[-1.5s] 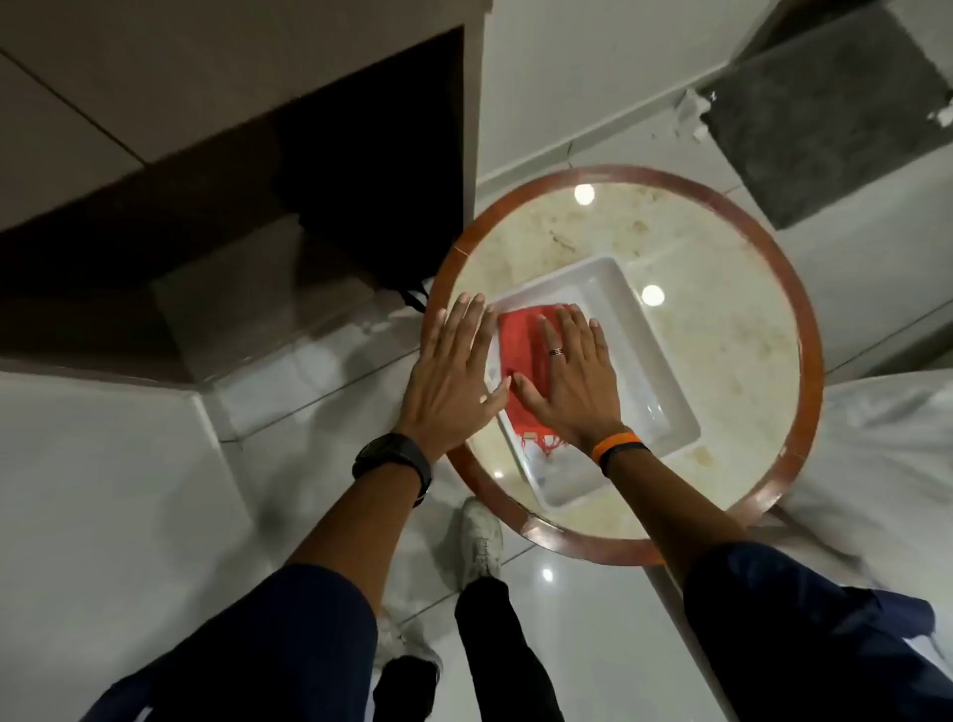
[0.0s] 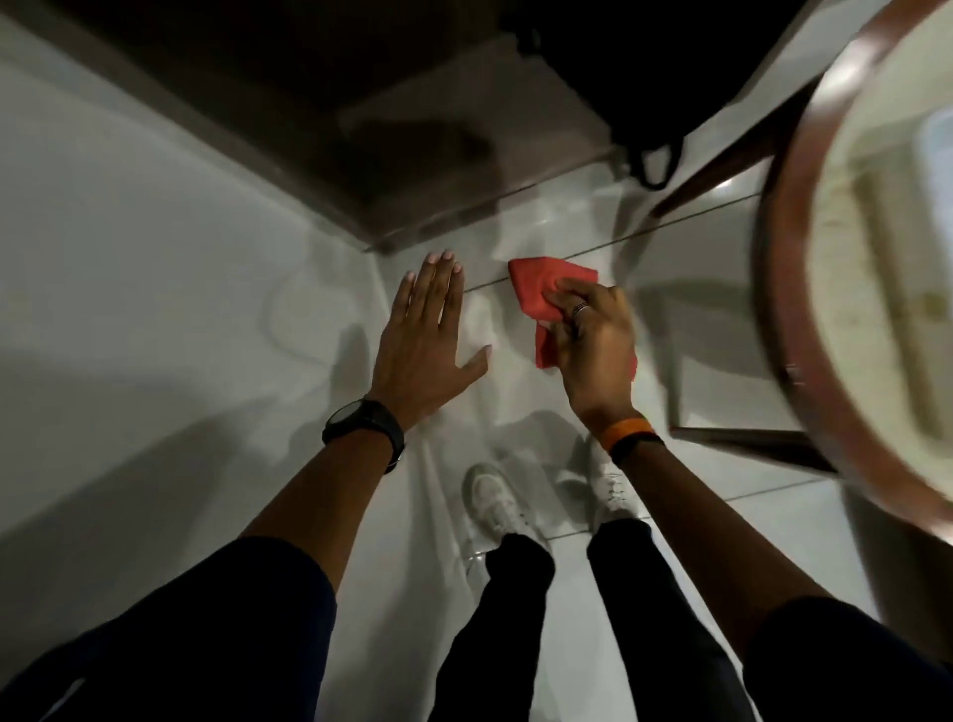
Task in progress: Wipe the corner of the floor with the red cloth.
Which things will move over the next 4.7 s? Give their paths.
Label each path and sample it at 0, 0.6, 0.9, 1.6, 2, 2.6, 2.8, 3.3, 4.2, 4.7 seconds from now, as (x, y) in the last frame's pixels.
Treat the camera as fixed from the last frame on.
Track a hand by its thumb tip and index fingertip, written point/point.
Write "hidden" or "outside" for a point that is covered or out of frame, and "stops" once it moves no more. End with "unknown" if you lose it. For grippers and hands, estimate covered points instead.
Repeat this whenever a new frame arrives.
red cloth: (566, 310) (418, 398) (407, 365) (410, 373) (407, 363) (426, 427) (422, 412) (434, 450) (456, 506) (531, 384)
left hand: (481, 349)/(444, 272) (395, 382)/(387, 320) (385, 384)/(375, 318) (384, 378)/(377, 316) (386, 383)/(378, 320) (398, 427)/(391, 363) (402, 437)/(396, 373) (408, 457)/(402, 391) (426, 503)/(416, 444) (512, 380)/(520, 344)
right hand: (560, 327)/(552, 302) (415, 389)/(416, 380) (398, 350)/(405, 334) (390, 367)/(406, 349) (391, 365)/(405, 347) (409, 419)/(422, 400) (407, 404)/(417, 386) (421, 446)/(433, 427) (470, 479)/(459, 481) (537, 387)/(535, 363)

